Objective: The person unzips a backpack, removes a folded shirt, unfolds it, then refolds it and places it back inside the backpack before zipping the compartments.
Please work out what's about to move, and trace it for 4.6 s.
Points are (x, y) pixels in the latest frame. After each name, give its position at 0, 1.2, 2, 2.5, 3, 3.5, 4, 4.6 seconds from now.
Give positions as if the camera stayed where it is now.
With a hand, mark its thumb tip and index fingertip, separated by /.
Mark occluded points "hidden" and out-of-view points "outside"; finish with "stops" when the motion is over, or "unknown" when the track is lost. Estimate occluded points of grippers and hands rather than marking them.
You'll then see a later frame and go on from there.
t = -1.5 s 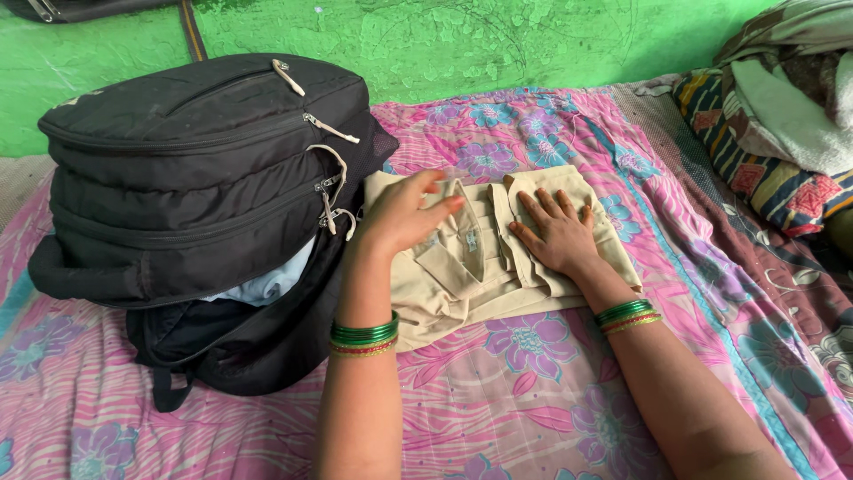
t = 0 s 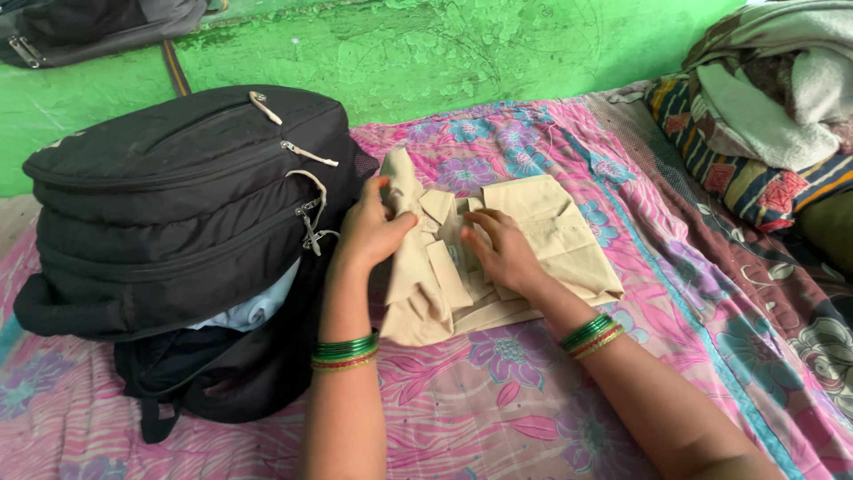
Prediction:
beige button-up shirt: (490, 253) (546, 237) (543, 247) (542, 243) (599, 219) (476, 198) (461, 247) (464, 243)
left hand: (415, 216)/(385, 178) (569, 286)/(548, 221) (558, 292)/(528, 237) (564, 290)/(538, 231) (495, 210)/(480, 172) (368, 162)/(342, 125) (455, 206)/(453, 169) (459, 240)/(435, 208)
right hand: (464, 234)/(467, 214) (582, 210)/(586, 219) (507, 209)/(509, 190) (561, 195)/(590, 213) (627, 175)/(618, 178) (484, 235)/(469, 230) (461, 205)/(461, 174) (488, 216)/(503, 191)

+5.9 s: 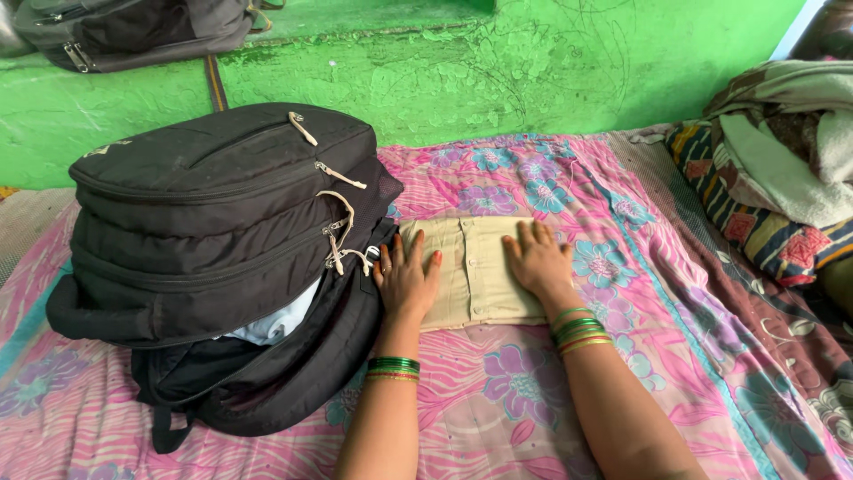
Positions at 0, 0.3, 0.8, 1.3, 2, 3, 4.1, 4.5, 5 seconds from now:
left hand: (439, 254)/(418, 230) (438, 254)/(419, 231) (439, 254)/(420, 232) (430, 237)/(411, 210) (448, 245)/(434, 223) (437, 229)/(424, 196) (475, 294)/(454, 235) (462, 270)/(457, 249) (461, 270)/(461, 255)
right hand: (505, 239)/(521, 218) (548, 237)/(564, 219) (554, 238)/(568, 223) (564, 221)/(572, 218) (461, 247)/(466, 219) (528, 202)/(532, 181) (459, 273)/(476, 270) (472, 263)/(477, 268) (466, 267)/(479, 266)

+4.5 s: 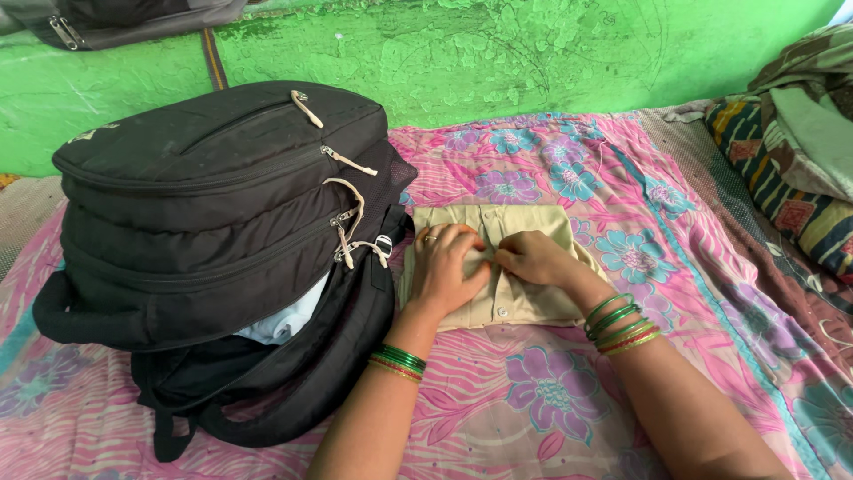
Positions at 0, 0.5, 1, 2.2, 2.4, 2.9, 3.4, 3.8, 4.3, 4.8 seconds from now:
left hand: (488, 267)/(481, 243) (487, 266)/(486, 250) (493, 264)/(489, 260) stops
right hand: (497, 257)/(502, 262) (491, 262)/(505, 261) (510, 264)/(508, 271) (519, 246)/(522, 264) (512, 249)/(517, 261) (511, 248)/(510, 254) (510, 251)/(505, 257) (510, 249)/(507, 256) (513, 257)/(506, 255) (510, 267)/(506, 259)

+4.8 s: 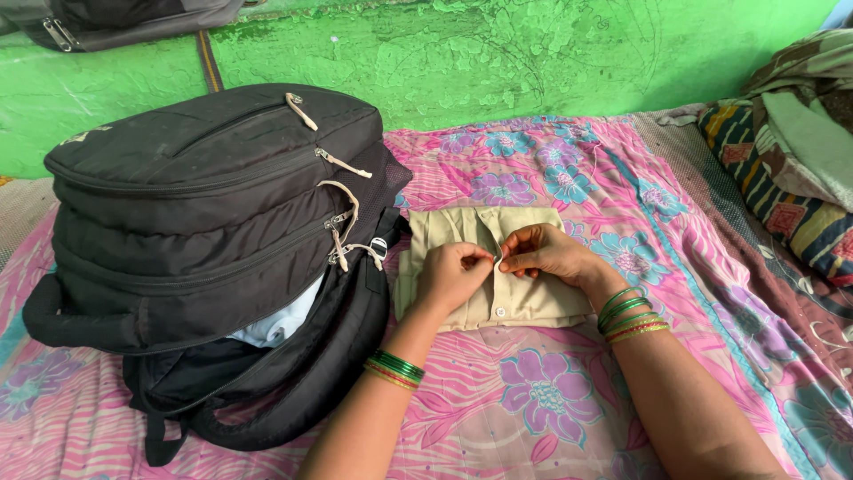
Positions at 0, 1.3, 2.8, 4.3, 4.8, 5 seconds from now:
left hand: (490, 262)/(487, 258) (490, 261)/(482, 260) (486, 253)/(476, 241) (489, 226)/(482, 218) (484, 221)/(480, 220) (481, 222)/(476, 221)
right hand: (505, 269)/(501, 261) (505, 250)/(501, 256) (497, 261)/(497, 255) (496, 219)/(499, 226) (494, 215)/(494, 223) (492, 218)/(492, 225)

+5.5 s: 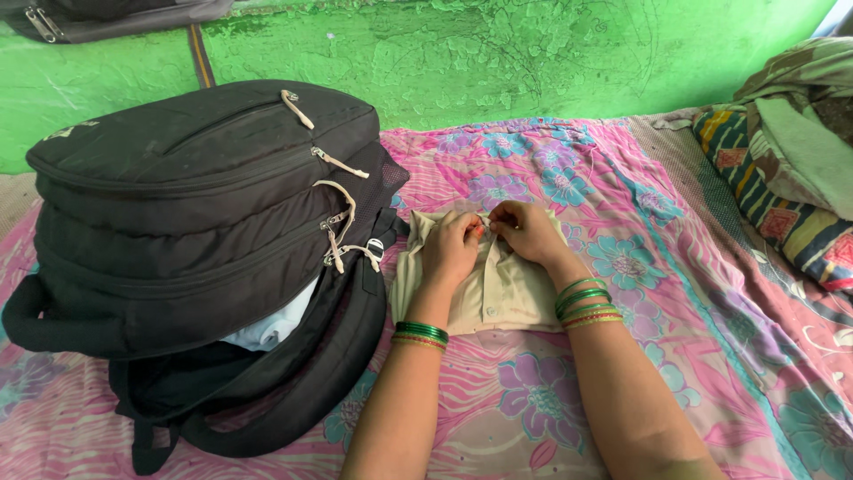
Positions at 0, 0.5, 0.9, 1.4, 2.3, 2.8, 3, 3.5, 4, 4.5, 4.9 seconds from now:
left hand: (480, 229)/(476, 225) (480, 231)/(476, 225) (477, 229)/(474, 226) (482, 229)/(475, 228) (478, 222)/(473, 221) (475, 219)/(469, 220) (470, 219)/(467, 217) (471, 224)/(461, 212) (425, 229)/(399, 215) (456, 212)/(449, 185) (475, 243)/(462, 212)
right hand: (493, 227)/(492, 222) (492, 226)/(490, 221) (493, 235)/(487, 228) (493, 233)/(489, 225) (492, 231)/(486, 228) (483, 231)/(487, 220) (490, 223)/(484, 217) (484, 220)/(485, 214) (516, 225)/(547, 204) (496, 211)/(498, 192) (478, 231)/(482, 207)

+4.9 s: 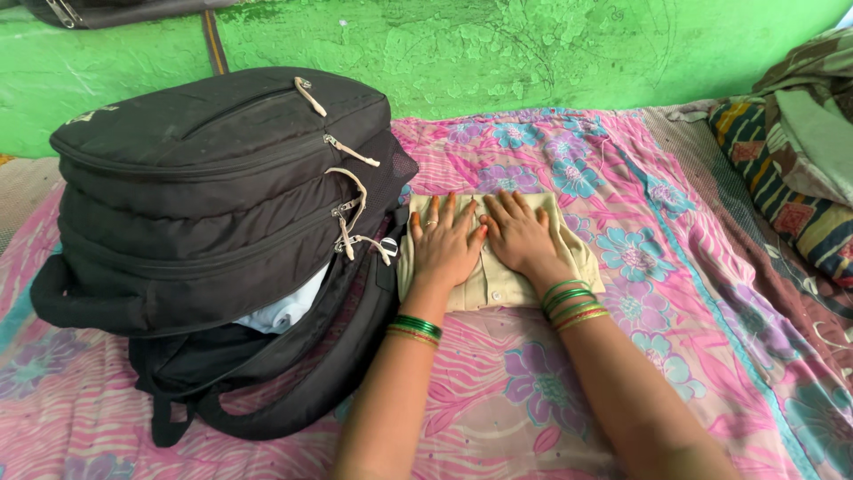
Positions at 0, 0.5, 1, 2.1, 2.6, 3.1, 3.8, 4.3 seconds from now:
left hand: (482, 230)/(470, 200) (457, 271)/(436, 224) (493, 299)/(484, 276) (490, 307)/(488, 282) (493, 294)/(490, 287) (491, 288)/(487, 285) (485, 286)/(482, 275) (344, 236)/(309, 191)
right hand: (485, 220)/(490, 195) (518, 251)/(539, 211) (508, 276)/(509, 272) (492, 299)/(499, 296) (507, 297)/(505, 302) (507, 304)/(505, 304) (497, 279)/(496, 279) (461, 331)/(450, 265)

